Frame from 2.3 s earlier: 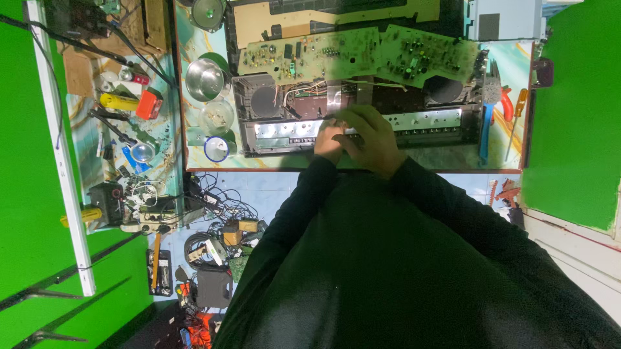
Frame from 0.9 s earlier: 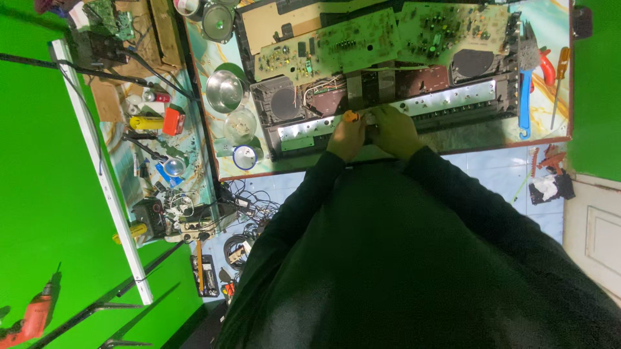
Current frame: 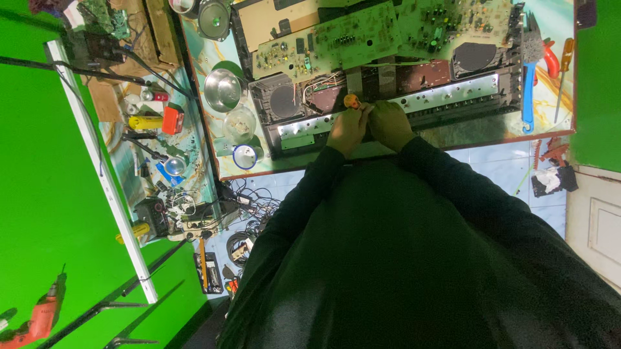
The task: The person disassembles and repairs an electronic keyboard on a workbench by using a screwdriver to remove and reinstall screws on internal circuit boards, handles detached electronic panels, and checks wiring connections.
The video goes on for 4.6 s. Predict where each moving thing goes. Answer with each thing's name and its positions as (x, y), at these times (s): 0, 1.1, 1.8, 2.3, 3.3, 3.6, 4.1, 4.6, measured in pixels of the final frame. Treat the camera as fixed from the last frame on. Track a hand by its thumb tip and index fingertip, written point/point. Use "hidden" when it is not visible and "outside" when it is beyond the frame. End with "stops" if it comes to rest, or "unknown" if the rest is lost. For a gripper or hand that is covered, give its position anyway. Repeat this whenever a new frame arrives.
orange and black screwdriver: (355, 104) (324, 80) (347, 77) (314, 103) (161, 256) (123, 269) (53, 247) (22, 184)
left hand: (369, 112)/(367, 112) (327, 100)/(350, 110) (343, 103)/(380, 104) (326, 121)/(351, 134) (187, 257)/(207, 251) (151, 267)/(167, 260) (89, 243)/(102, 240) (47, 198)/(66, 207)
right hand: (371, 119)/(371, 112) (365, 129)/(367, 117) (383, 147)/(381, 138) (359, 166)/(354, 157) (214, 264)/(205, 269) (179, 272)/(170, 277) (98, 256)/(87, 260) (66, 228)/(57, 224)

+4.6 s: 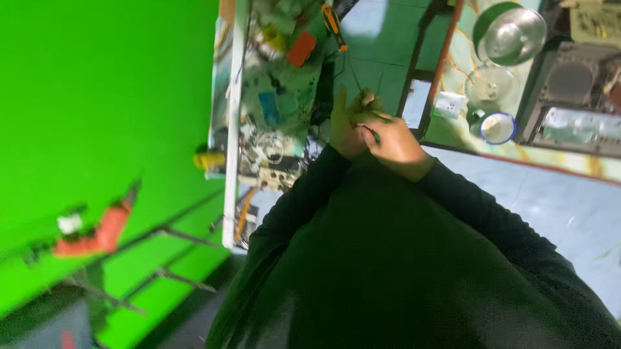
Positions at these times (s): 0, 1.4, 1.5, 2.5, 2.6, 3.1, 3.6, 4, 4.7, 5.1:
orange and black screwdriver: (344, 50) (555, 56) (544, 75) (570, 98) (575, 105) (596, 130) outside outside outside outside
left hand: (341, 84)/(363, 105) (498, 98)/(488, 111) (497, 103)/(486, 112) (522, 106)/(512, 119) (527, 107)/(517, 119) (562, 126)/(550, 133) (609, 153)/(589, 165) outside/(611, 167) outside outside
right hand: (362, 132)/(355, 121) (512, 122)/(522, 116) (518, 128)/(524, 124) (552, 128)/(554, 126) (563, 127)/(565, 124) (573, 137)/(570, 133) (619, 161)/(611, 161) outside outside outside

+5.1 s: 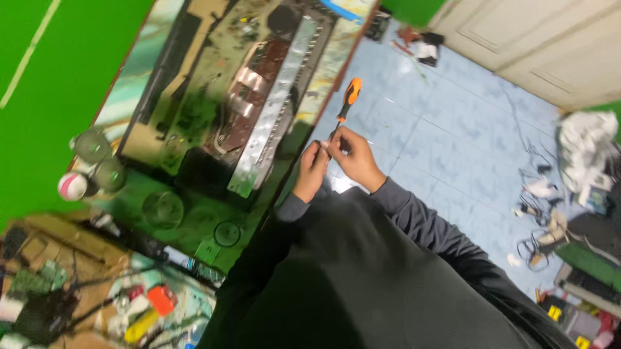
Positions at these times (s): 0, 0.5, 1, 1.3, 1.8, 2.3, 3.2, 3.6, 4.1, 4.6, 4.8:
orange and black screwdriver: (341, 120) (320, 101) (340, 86) (350, 88) (370, 74) (369, 81) (417, 55) (413, 56) (410, 65) (402, 75) (402, 79)
left hand: (324, 146)/(328, 152) (317, 137)/(324, 140) (351, 121)/(349, 114) (363, 120)/(356, 112) (364, 119)/(356, 113) (362, 119)/(360, 118) (369, 122)/(362, 120) (368, 113)/(362, 119) (369, 121)/(359, 124) stops
right hand: (324, 143)/(332, 144) (312, 127)/(318, 129) (348, 114)/(352, 109) (365, 107)/(359, 105) (372, 105)/(368, 105) (368, 113)/(364, 111) (383, 98)/(382, 92) (387, 95)/(386, 91) (382, 103)/(380, 101) (374, 110)/(370, 109) (374, 111)/(370, 109)

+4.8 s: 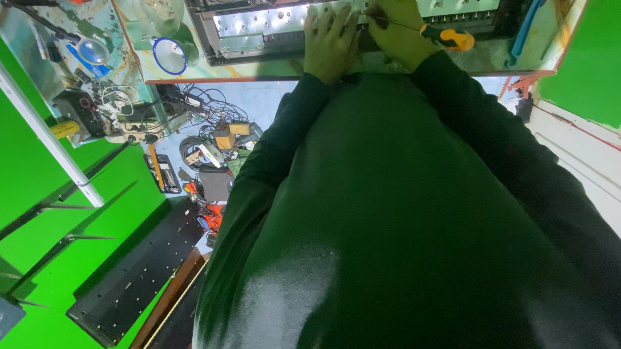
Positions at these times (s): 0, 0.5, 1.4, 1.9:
orange and black screwdriver: (421, 30) (414, 33) (393, 40) (387, 42)
left hand: (357, 32)/(353, 13) (357, 33)/(353, 15) (382, 42)/(379, 6) (381, 35)/(397, 12)
right hand: (371, 21)/(370, 15) (368, 17)/(369, 9) (363, 26)/(362, 15) (372, 21)/(365, 1)

